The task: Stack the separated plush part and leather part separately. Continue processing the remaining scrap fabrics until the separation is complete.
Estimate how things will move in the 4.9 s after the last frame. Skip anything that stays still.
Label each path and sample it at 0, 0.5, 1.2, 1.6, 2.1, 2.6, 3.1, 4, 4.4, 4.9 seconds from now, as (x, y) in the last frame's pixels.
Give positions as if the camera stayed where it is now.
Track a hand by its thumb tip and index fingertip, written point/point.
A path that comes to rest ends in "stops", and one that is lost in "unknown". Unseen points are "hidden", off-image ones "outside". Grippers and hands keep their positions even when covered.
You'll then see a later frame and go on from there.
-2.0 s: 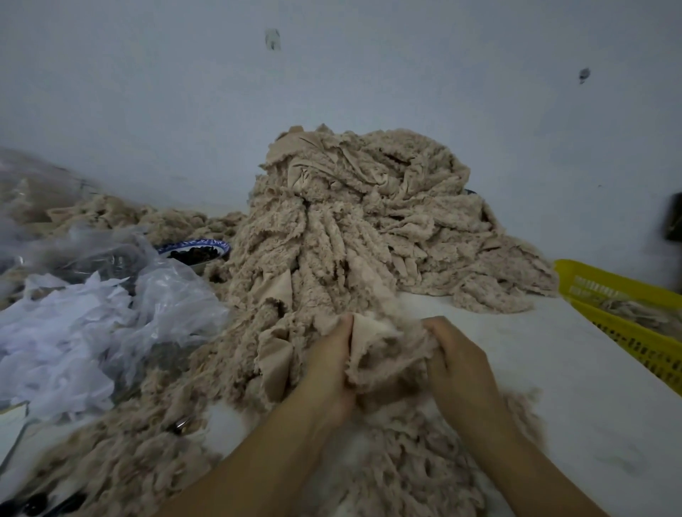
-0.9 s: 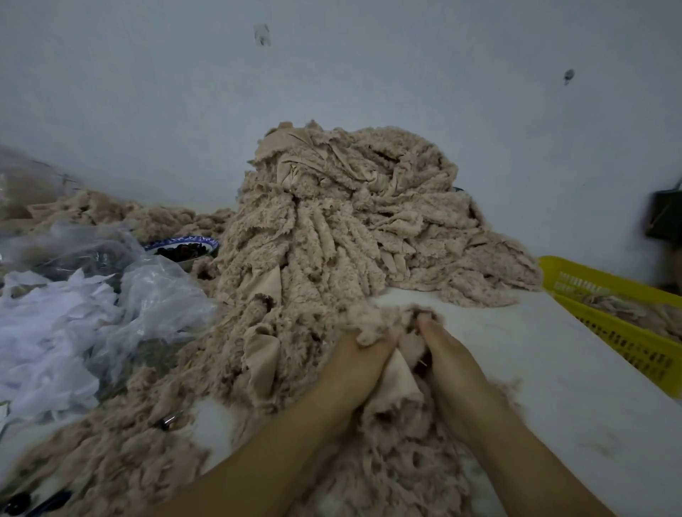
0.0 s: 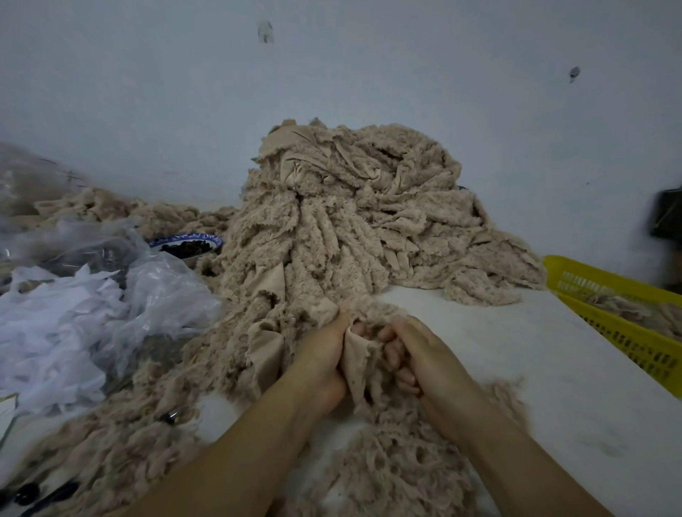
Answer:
beige plush fabric strip: (368, 352) (357, 351) (362, 369) (360, 371) (348, 366) (337, 357) (363, 328) (610, 344) stops
beige plush fabric piece: hidden hidden hidden hidden hidden hidden hidden (390, 351) (371, 337) (378, 352)
left hand: (351, 310)/(377, 322) (356, 300)/(360, 338) (382, 311)/(381, 345) (366, 303)/(361, 332) (340, 295)/(336, 324) (325, 293)/(322, 305) (331, 266)/(375, 285) (374, 316)/(386, 342) (350, 299)/(361, 294) (371, 312)/(383, 299)
right hand: (398, 314)/(383, 339) (440, 325)/(435, 339) (391, 313)/(383, 323) (413, 297)/(421, 339) (354, 352)/(364, 363) (432, 325)/(438, 340) (352, 348)/(364, 341) (405, 320)/(406, 331) (384, 339)/(388, 353) (404, 337)/(406, 341)

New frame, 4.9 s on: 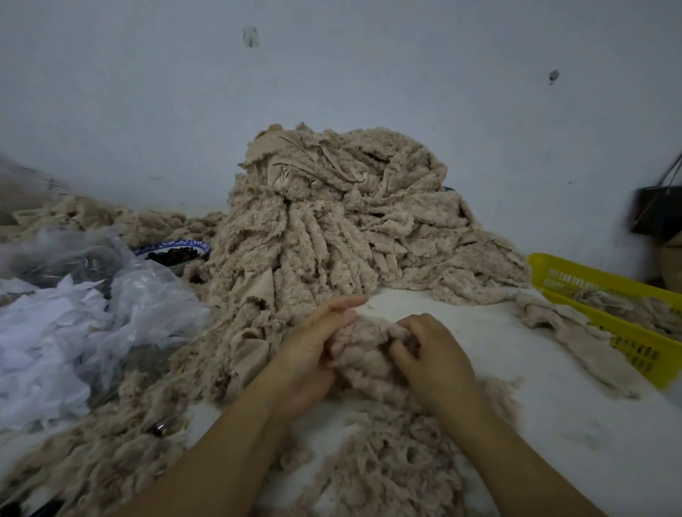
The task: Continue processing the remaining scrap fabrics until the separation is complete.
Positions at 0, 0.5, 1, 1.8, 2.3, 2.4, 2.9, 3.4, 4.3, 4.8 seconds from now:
beige plush fabric piece: (368, 354) (395, 335) (346, 328) (359, 321) (374, 315) (394, 330) (608, 356) hidden hidden hidden
beige plush fabric piece: hidden hidden hidden hidden hidden hidden hidden (392, 334) (341, 314) (375, 332)
left hand: (358, 315)/(370, 301) (397, 329)/(388, 343) (320, 287)/(353, 290) (345, 296)/(366, 302) (366, 304)/(383, 313) (390, 315)/(399, 327) (309, 326)/(306, 312) (381, 336)/(364, 342) (296, 294)/(329, 292) (342, 333)/(358, 337)
right hand: (393, 338)/(395, 343) (393, 315)/(397, 336) (355, 335)/(352, 342) (378, 327)/(378, 339) (366, 326)/(357, 335) (363, 352)/(353, 362) (408, 319)/(399, 320) (402, 334)/(388, 326) (411, 318)/(392, 328) (402, 308)/(382, 324)

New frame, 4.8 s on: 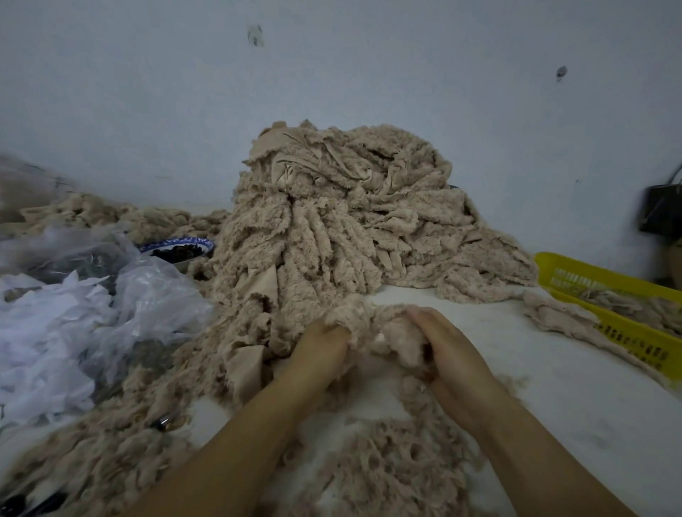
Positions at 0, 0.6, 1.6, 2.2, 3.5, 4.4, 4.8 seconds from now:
beige plush fabric piece: (378, 328) (546, 272) (538, 306) stops
beige plush and leather scrap: hidden hidden (387, 321) (403, 343) (400, 357) (394, 311) (394, 332)
left hand: (345, 330)/(361, 334) (322, 328)/(308, 307) (368, 337)/(372, 325) (415, 383)/(399, 350) (373, 365)/(386, 327) (360, 351)/(369, 320) (378, 356)/(378, 345)
right hand: (406, 305)/(386, 321) (491, 290)/(451, 308) (437, 312)/(411, 310) (414, 306)/(387, 314) (397, 320)/(375, 329) (430, 295)/(407, 293) (403, 312)/(398, 323)

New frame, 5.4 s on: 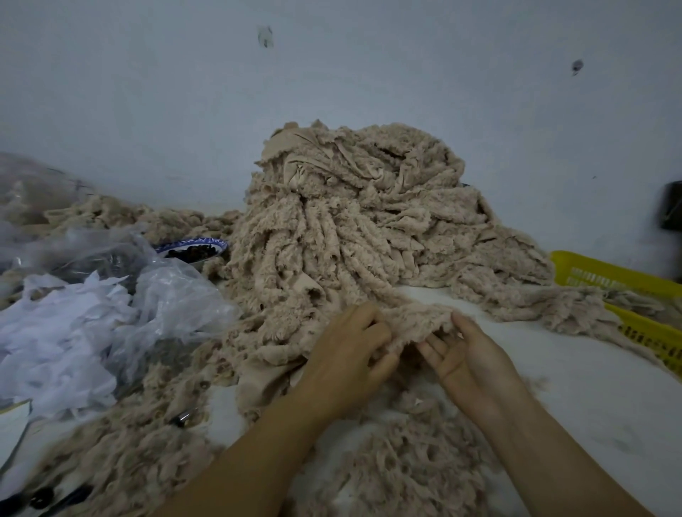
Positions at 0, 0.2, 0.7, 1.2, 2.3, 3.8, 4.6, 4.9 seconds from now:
beige plush and leather scrap: (413, 323) (404, 322) (385, 336) (396, 342) (404, 339) (383, 337) (394, 341) (420, 340)
left hand: (393, 340)/(377, 350) (378, 313)/(379, 327) (373, 307)/(384, 333) (383, 327)/(384, 336) (382, 337)/(359, 346) (300, 319)/(308, 332) (297, 293)/(310, 305) (297, 303)/(300, 317)
right hand: (445, 310)/(427, 303) (431, 307)/(420, 316) (391, 330)/(390, 285) (404, 325)/(406, 327) (432, 313)/(431, 337) (437, 304)/(461, 339) (472, 305)/(463, 338) (494, 301)/(473, 316)

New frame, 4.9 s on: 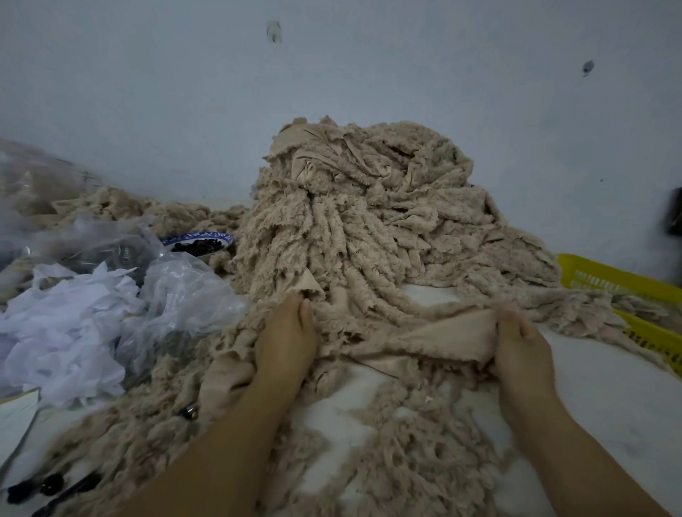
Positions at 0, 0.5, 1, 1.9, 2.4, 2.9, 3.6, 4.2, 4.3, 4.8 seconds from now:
beige plush and leather scrap: (426, 338) (431, 332) (429, 331) (443, 330) (424, 326) (405, 353) (429, 340) (427, 333) (426, 334) (424, 312)
left hand: (305, 298)/(307, 313) (361, 320)/(355, 338) (335, 308)/(332, 327) (390, 327)/(388, 326) (380, 320)/(382, 336) (401, 323)/(406, 328) (405, 333)/(378, 347) (356, 304)/(338, 322) (340, 303)/(331, 316) (382, 316)/(382, 293)
right hand: (502, 301)/(480, 315) (500, 297)/(476, 307) (515, 299)/(494, 301) (497, 295)/(476, 308) (479, 299)/(469, 291) (407, 315)/(388, 311) (448, 305)/(446, 331) (515, 305)/(498, 320) (518, 307)/(502, 322) (462, 287)/(450, 304)

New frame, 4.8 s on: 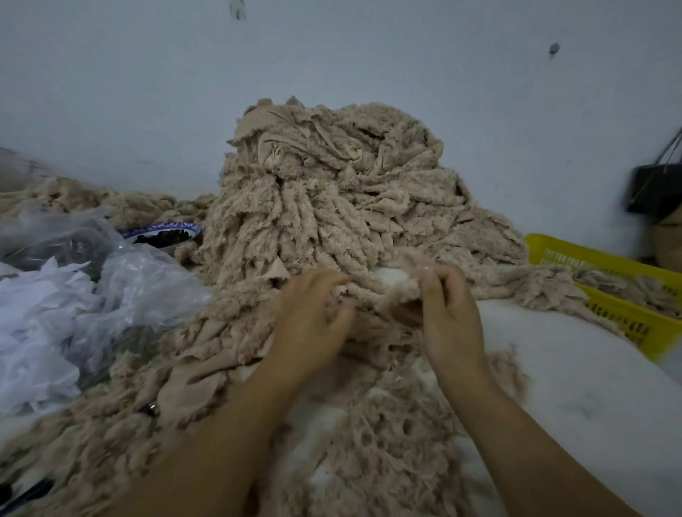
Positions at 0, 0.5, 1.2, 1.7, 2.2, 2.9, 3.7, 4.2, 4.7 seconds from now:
beige plush and leather scrap: (392, 293) (347, 282) (370, 310) (372, 325) (342, 305) (325, 287) (340, 296) (325, 296) (324, 303)
left hand: (350, 299)/(351, 276) (321, 272)/(317, 296) (370, 302)/(379, 314) (367, 298)/(383, 301) (315, 274)/(350, 269) (293, 271)/(321, 264) (342, 297)/(359, 294) (329, 299)/(344, 290) (313, 274)/(333, 281)
right hand: (428, 267)/(417, 284) (375, 320)/(376, 293) (411, 286)/(405, 264) (386, 291)/(368, 301) (387, 299)/(383, 322) (359, 316)/(382, 339) (363, 312)/(363, 265) (359, 314)/(347, 314) (361, 327)/(348, 325)

